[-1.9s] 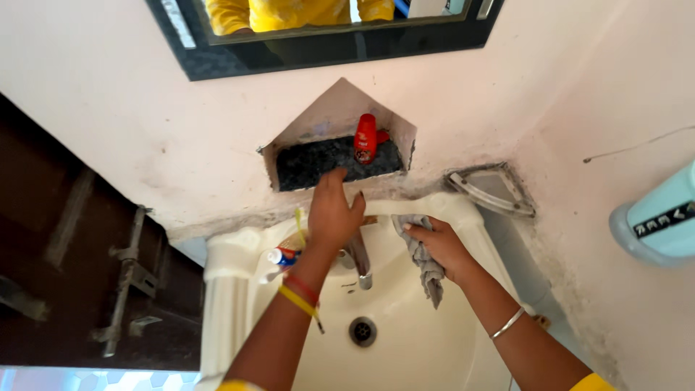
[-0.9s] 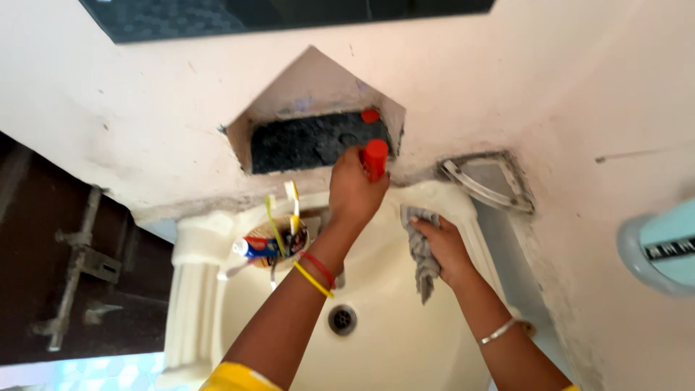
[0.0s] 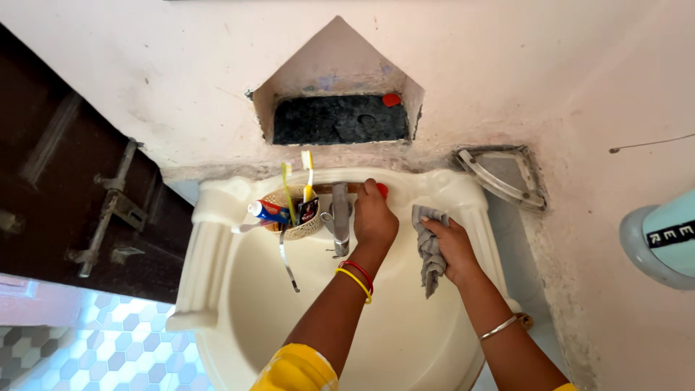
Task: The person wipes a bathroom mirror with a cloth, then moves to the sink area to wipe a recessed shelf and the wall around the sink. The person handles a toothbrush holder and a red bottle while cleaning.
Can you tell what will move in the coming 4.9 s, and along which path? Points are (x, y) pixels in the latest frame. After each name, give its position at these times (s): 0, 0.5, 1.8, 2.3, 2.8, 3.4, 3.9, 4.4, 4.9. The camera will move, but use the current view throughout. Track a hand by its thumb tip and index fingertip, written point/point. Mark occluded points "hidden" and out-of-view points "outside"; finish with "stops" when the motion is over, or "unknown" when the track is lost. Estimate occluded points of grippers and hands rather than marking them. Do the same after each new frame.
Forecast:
grey cloth: (430, 247) (432, 211) (346, 114) (333, 108) (301, 136) (324, 105) (320, 132) (397, 175) (413, 182)
left hand: (384, 209)/(375, 187) (377, 205)/(357, 175) (361, 196)/(329, 162) (362, 195)/(321, 161) (363, 197)/(323, 161) (361, 193)/(321, 161) (362, 201)/(322, 166) (362, 205)/(327, 165) (381, 207)/(381, 173)
right hand: (425, 219)/(423, 219) (428, 171)/(421, 176) (353, 119)/(337, 110) (345, 114)/(324, 103) (315, 139)/(289, 135) (331, 105)/(325, 101) (337, 141)/(316, 131) (380, 136)/(379, 137) (397, 143)/(382, 132)

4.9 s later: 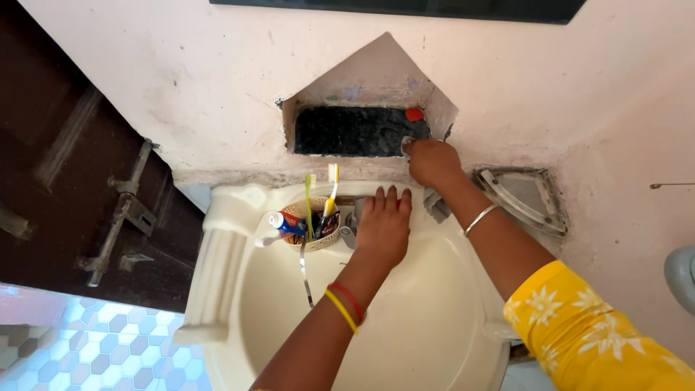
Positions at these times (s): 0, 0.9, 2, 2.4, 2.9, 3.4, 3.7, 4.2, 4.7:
grey cloth: (433, 202) (419, 204) (409, 190) (352, 116) (414, 206) (372, 152) (421, 213) (361, 150) (320, 147)
left hand: (402, 227)/(405, 192) (387, 218)/(387, 206) (387, 218)/(387, 208) (387, 218)/(388, 207) (389, 219)/(387, 210) (382, 219)/(384, 207) (383, 219)/(384, 209) (383, 218)/(380, 207) (385, 215)/(377, 202)
right hand: (420, 161)/(405, 149) (409, 162)/(392, 143) (403, 141)/(404, 142) (356, 126)/(351, 120) (410, 155)/(415, 146) (386, 163)/(365, 149) (412, 169)/(394, 151) (385, 164)/(354, 155) (347, 157)/(316, 154)

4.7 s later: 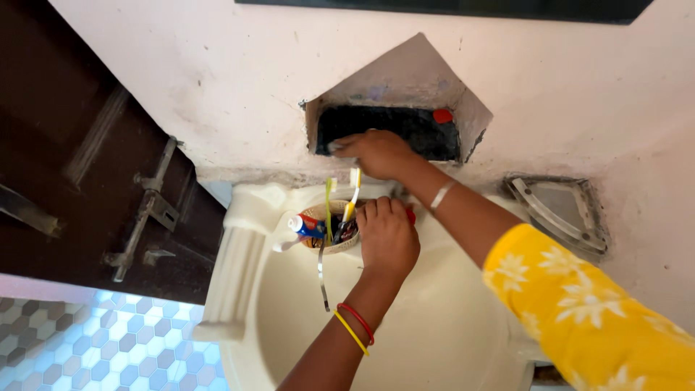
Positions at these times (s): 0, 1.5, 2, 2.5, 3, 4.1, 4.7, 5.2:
grey cloth: (340, 148) (443, 205) (339, 141) (424, 188) (385, 151) (380, 151) (359, 150) (393, 167)
left hand: (403, 224)/(396, 209) (403, 222)/(377, 177) (407, 222)/(375, 179) stops
right hand: (367, 160)/(335, 155) (434, 159)/(432, 151) (356, 149)/(332, 145) (424, 142)/(425, 132) (398, 168)/(377, 154) (393, 167)/(369, 155) (374, 167)/(354, 154) (387, 128)/(382, 120)

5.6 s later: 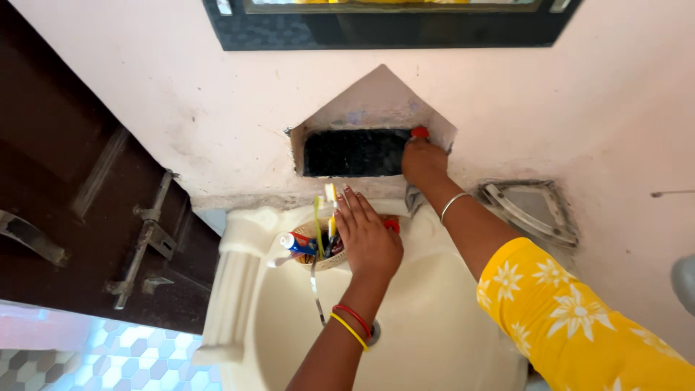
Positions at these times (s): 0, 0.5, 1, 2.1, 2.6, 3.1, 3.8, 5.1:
grey cloth: (413, 197) (420, 229) (423, 239) (357, 172) (353, 160) (365, 149) (331, 153) (364, 168)
right hand: (412, 156)/(413, 144) (418, 184)/(420, 174) (410, 188)/(407, 172) (373, 187)/(353, 176) (366, 170)/(346, 164) (378, 159)/(360, 149) (352, 160)/(325, 157) (381, 180)/(358, 168)

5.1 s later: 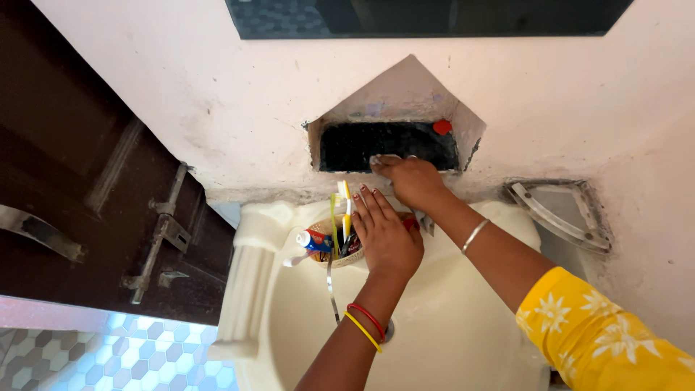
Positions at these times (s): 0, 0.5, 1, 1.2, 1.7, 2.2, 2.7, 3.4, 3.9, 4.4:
grey cloth: (380, 164) (388, 167) (411, 169) (389, 166) (413, 170) (385, 168) (428, 228) (425, 222) (416, 186) (440, 237)
right hand: (398, 176)/(374, 163) (400, 184)/(380, 170) (427, 187)/(401, 170) (398, 184)/(380, 171) (431, 189)/(402, 171) (400, 183)/(378, 169) (425, 180)/(420, 170) (409, 173)/(403, 166) (413, 154)/(413, 140) (438, 181)/(444, 168)

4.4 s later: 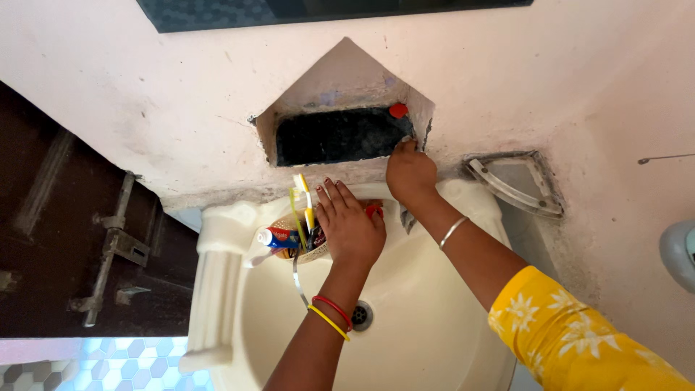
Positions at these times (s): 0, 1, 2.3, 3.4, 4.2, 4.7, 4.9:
grey cloth: (407, 217) (398, 201) (385, 160) (358, 132) (293, 143) (295, 137) (371, 170)
right hand: (400, 163)/(404, 149) (378, 150)/(370, 140) (376, 132)/(368, 117) (373, 142)/(353, 136) (314, 146)/(291, 148) (317, 144)/(293, 141) (364, 130)/(365, 127)

